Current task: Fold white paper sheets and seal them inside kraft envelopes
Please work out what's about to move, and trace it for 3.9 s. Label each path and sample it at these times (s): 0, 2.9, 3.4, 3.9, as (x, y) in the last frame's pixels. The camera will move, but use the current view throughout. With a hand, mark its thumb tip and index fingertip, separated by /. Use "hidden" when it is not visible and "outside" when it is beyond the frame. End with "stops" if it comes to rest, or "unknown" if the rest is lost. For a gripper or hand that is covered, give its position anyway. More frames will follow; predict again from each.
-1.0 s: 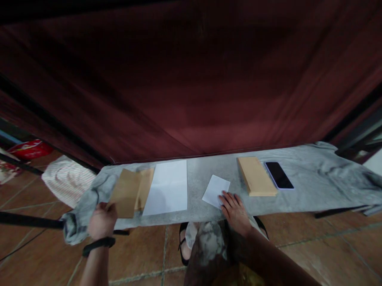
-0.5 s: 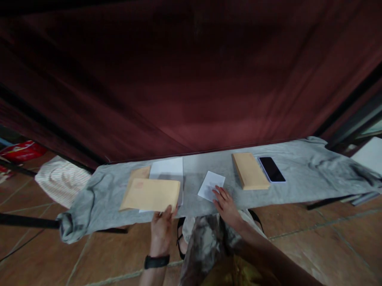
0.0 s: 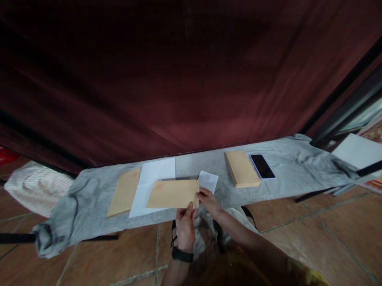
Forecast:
kraft envelope: (173, 194) (184, 197) stops
left hand: (194, 204)/(190, 205) (196, 213)/(196, 183) (193, 215)/(193, 184) (178, 214)/(177, 184)

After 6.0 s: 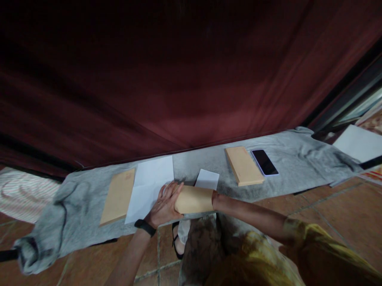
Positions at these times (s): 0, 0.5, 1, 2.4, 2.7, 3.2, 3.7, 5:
kraft envelope: (189, 200) (190, 199) (175, 196) (177, 195) (171, 194) (163, 194) (164, 197) (164, 197)
left hand: (182, 215)/(183, 184) (182, 214)/(183, 185) (168, 212)/(168, 183) (168, 214)/(172, 185) (163, 211)/(166, 182) (154, 212)/(159, 183) (177, 204)/(173, 183) (214, 219)/(211, 203)

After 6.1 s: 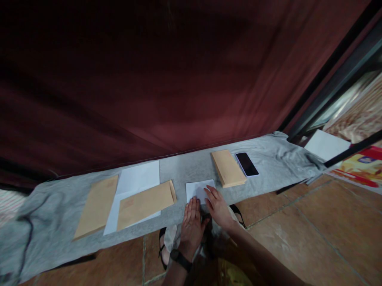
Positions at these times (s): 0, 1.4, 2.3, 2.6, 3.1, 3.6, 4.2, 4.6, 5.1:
left hand: (202, 218)/(199, 201) (203, 198)/(194, 185) (200, 199)/(194, 186) (199, 209)/(197, 196) (195, 222)/(190, 206) (201, 220)/(198, 204) (190, 212)/(196, 202) (189, 207)/(194, 198) (185, 198)/(180, 189)
right hand: (208, 200)/(204, 190) (207, 213)/(203, 200) (207, 216)/(202, 203) (208, 217)/(203, 205) (215, 216)/(208, 203) (212, 210)/(208, 199) (210, 203)/(204, 197) (212, 196)/(208, 197) (206, 182)/(202, 184)

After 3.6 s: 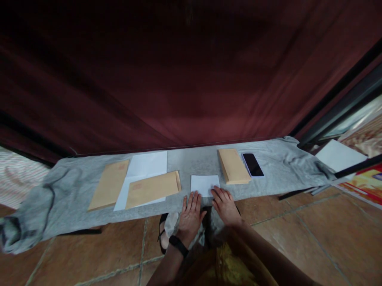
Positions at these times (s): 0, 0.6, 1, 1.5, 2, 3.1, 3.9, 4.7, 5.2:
left hand: (202, 210)/(201, 196) (193, 202)/(199, 193) (193, 196)/(198, 189) (189, 187)/(185, 179) (193, 188)/(192, 188) (206, 192)/(197, 183) (203, 192)/(195, 181) (197, 203)/(192, 190) (195, 200)/(193, 190)
right hand: (214, 202)/(210, 192) (212, 196)/(207, 190) (215, 189)/(211, 190) (210, 176)/(206, 177) (207, 177)/(205, 179) (204, 194)/(199, 184) (207, 192)/(208, 180) (206, 202)/(207, 185) (212, 203)/(207, 187)

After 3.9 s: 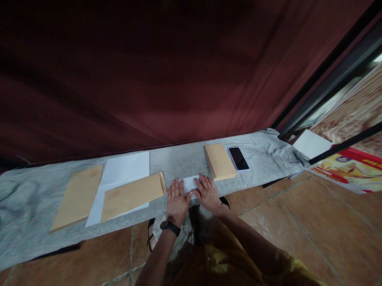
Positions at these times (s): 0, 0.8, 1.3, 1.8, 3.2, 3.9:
kraft envelope: (133, 195) (133, 195) (133, 195) (133, 195) (134, 195) (145, 191)
left hand: (190, 193)/(182, 181) (184, 205)/(178, 191) (182, 202)/(180, 191) (182, 197)/(178, 188) (153, 208)/(151, 178) (158, 204)/(159, 172)
right hand: (194, 191)/(195, 180) (195, 202)/(194, 184) (201, 202)/(194, 187) (201, 198)/(194, 188) (203, 185)/(202, 182) (204, 185)/(203, 181)

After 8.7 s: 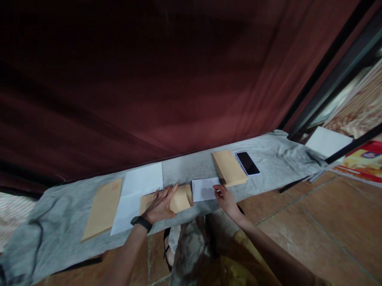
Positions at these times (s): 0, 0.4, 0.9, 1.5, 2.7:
right hand: (212, 195)/(209, 192) (215, 195)/(220, 188) (216, 196)/(220, 189) (218, 192)/(221, 192) (215, 193)/(215, 196)

